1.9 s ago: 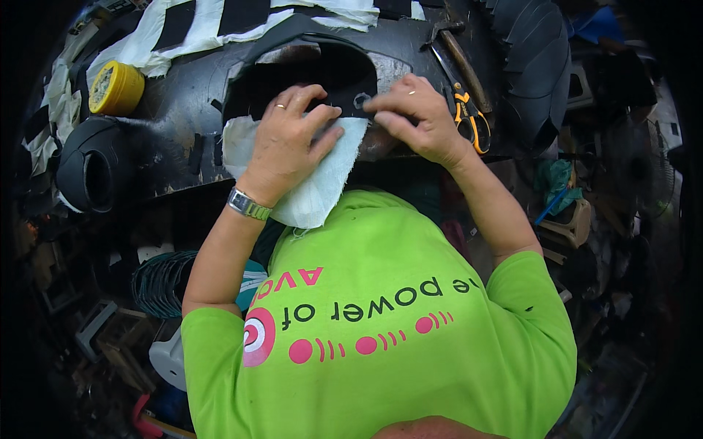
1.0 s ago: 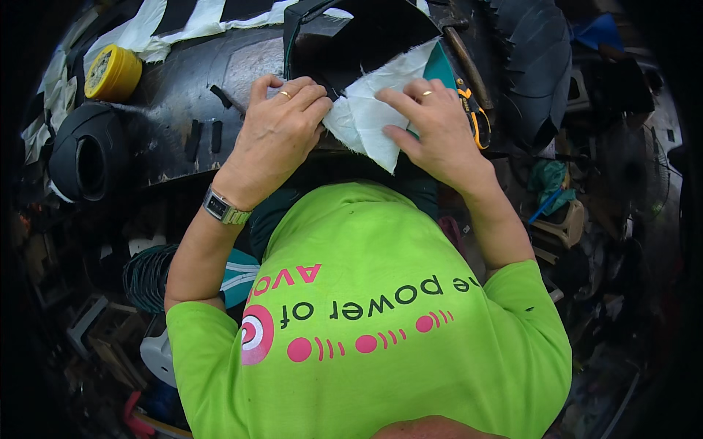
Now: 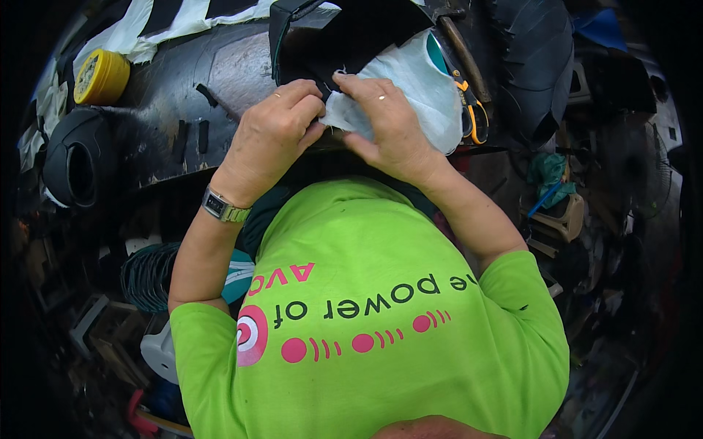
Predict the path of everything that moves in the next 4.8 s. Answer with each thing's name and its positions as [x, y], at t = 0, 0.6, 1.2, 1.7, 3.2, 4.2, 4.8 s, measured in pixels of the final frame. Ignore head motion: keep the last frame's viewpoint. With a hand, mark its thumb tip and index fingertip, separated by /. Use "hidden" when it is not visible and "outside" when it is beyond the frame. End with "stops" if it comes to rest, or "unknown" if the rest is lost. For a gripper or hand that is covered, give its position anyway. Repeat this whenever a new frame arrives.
black shoe upper with white fabric lining: [362, 64] [355, 62] [353, 65] [354, 73] [350, 106] [314, 92] [307, 85]
wooden-handled hammer: [461, 52] [461, 52] [461, 52] [461, 52] [336, 91] [320, 68] [287, 26]
left hand: [316, 123]/[317, 108] [304, 93]/[298, 89] [311, 111]/[307, 91] [297, 130]/[317, 111] [265, 67]/[263, 25] [252, 44]/[264, 3] [243, 28]/[265, 4]
right hand: [344, 129]/[339, 80] [358, 126]/[348, 114] [340, 156]/[334, 123] [389, 142]/[383, 100] [338, 131]/[327, 88] [327, 94]/[326, 66] [294, 58]/[294, 35]

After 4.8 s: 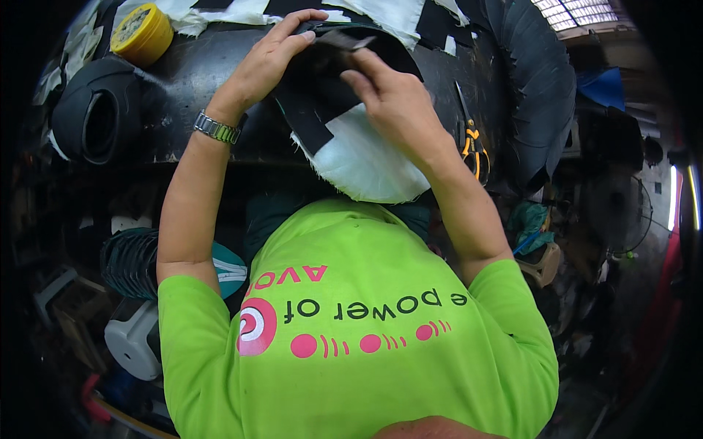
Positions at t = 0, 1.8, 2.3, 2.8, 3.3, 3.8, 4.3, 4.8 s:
black shoe upper with white fabric lining: [346, 106] [349, 111] [336, 110] [302, 108] [93, 117] [90, 108] [87, 97] [95, 102]
wooden-handled hammer: [349, 47] [389, 51] [404, 114] [460, 93] [441, 95] [466, 85] [468, 83] [469, 91]
left hand: [304, 36]/[327, 19] [348, 21]/[342, 17] [327, 29]/[328, 21] [212, 33]/[234, 24] [145, 156]/[134, 117] [141, 116]/[122, 94] [144, 108]/[137, 76] [210, 120]/[213, 108]
right hand: [346, 78]/[350, 58] [384, 68]/[390, 53] [398, 127]/[401, 101] [454, 106]/[460, 95] [442, 106]/[451, 92] [465, 92]/[475, 83] [464, 92]/[476, 83] [458, 23]/[466, 9]

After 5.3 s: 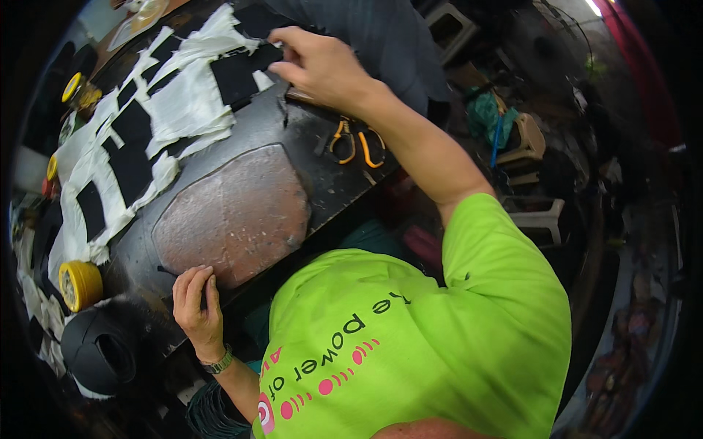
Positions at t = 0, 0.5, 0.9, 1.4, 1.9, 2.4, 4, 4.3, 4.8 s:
black and teal shoe upper with white seam tape: hidden [415, 88] [452, 174] [238, 213] [236, 220] [242, 195] [262, 218] [272, 220] [267, 222]
orange and black scissors: [346, 130] [346, 130] [345, 131] [343, 132] [342, 133] [342, 135] [372, 173] [352, 180] [354, 178]
left hand: [210, 279]/[207, 272] [303, 233]/[309, 216] [336, 185]/[323, 111] [207, 245]/[177, 226] [173, 261]/[184, 248] [253, 237]/[258, 205] [278, 187]/[279, 173] [283, 195]/[287, 184] [292, 201]/[291, 188]
right hand: [278, 72]/[282, 47] [420, 136]/[431, 116] [542, 149]/[523, 78] [297, 151]/[287, 134] [335, 140]/[333, 119] [334, 136]/[348, 125] [396, 201]/[369, 168] [380, 200]/[359, 174] [380, 198]/[359, 173]

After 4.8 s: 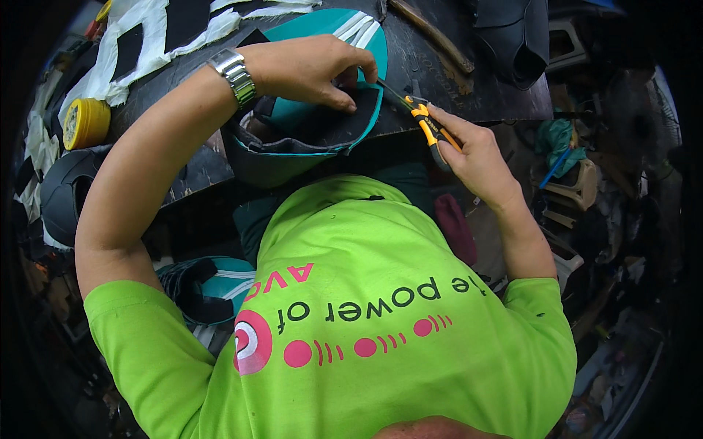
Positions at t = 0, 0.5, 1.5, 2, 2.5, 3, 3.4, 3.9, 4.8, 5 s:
black and teal shoe upper with white seam tape: [310, 112] [309, 105] [311, 107] [313, 108] [312, 108] [308, 91] [270, 107] [273, 95] [272, 86] [264, 89]
orange and black scissors: [421, 113] [429, 113] [435, 131] [424, 131] [422, 133] [416, 135] [379, 158] [424, 161] [402, 163] [400, 159]
left hand: [349, 99]/[353, 87] [357, 91]/[355, 83] [364, 95]/[363, 84] [369, 95]/[370, 87] [380, 87]/[383, 79] [328, 179]/[335, 164] [214, 106]/[227, 93] [310, 138]/[318, 94] [309, 103]/[303, 97] [300, 95]/[294, 91]
right hand: [441, 143]/[430, 108] [446, 146]/[438, 112] [454, 176]/[450, 119] [448, 165]/[434, 122] [441, 158]/[427, 133] [428, 169]/[421, 139] [402, 190]/[388, 158] [458, 194]/[422, 153] [438, 186]/[400, 158] [438, 179]/[397, 156]

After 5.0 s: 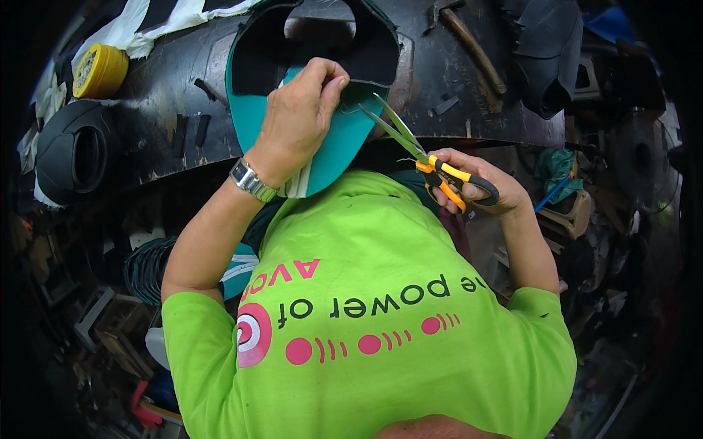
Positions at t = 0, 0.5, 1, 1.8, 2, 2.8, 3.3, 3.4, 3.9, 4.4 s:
black and teal shoe upper with white seam tape: [308, 68] [322, 76] [315, 76] [300, 126] [308, 129] [313, 153] [320, 140] stops
orange and black scissors: [428, 164] [444, 158] [446, 150] [430, 126] [428, 119] [424, 126] stops
left hand: [344, 83]/[338, 77] [351, 122]/[345, 79] [350, 118]/[357, 103] [330, 54]/[340, 48] [330, 56]/[344, 51] [303, 103]/[331, 82] [322, 80]/[333, 71] [326, 78]/[333, 69] [345, 78]/[340, 67] [348, 77]/[343, 67]
right hand: [465, 189]/[422, 160] [483, 182]/[435, 153] [491, 167]/[440, 150] [452, 162]/[445, 113] [455, 155]/[441, 106] [451, 163]/[440, 114] [437, 171]/[435, 119] [440, 174]/[439, 122] [442, 168]/[442, 118] [442, 160]/[436, 115]

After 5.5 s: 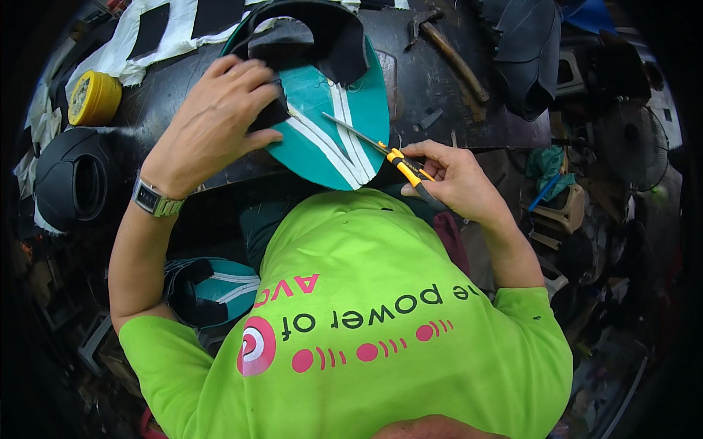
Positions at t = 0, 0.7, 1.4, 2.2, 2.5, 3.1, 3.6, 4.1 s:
black and teal shoe upper with white seam tape: [311, 93] [299, 95] [290, 99] [299, 86] [302, 88] [295, 92] [297, 97] [297, 98]
orange and black scissors: [393, 156] [388, 151] [391, 159] [371, 150] [378, 156] [377, 153] [380, 159] [374, 160]
left hand: [267, 127]/[282, 87] [242, 142]/[250, 121] [250, 138]/[256, 124] [279, 134]/[281, 117] [276, 110]/[276, 103] [279, 136]/[280, 124] [285, 150]/[286, 139] [287, 150]/[286, 139]
right hand: [409, 188]/[404, 154] [408, 182]/[405, 149] [413, 198]/[410, 151] [390, 180]/[375, 156] [414, 171]/[381, 166] [408, 160]/[384, 166] [414, 159]/[382, 165] [405, 170]/[377, 166]

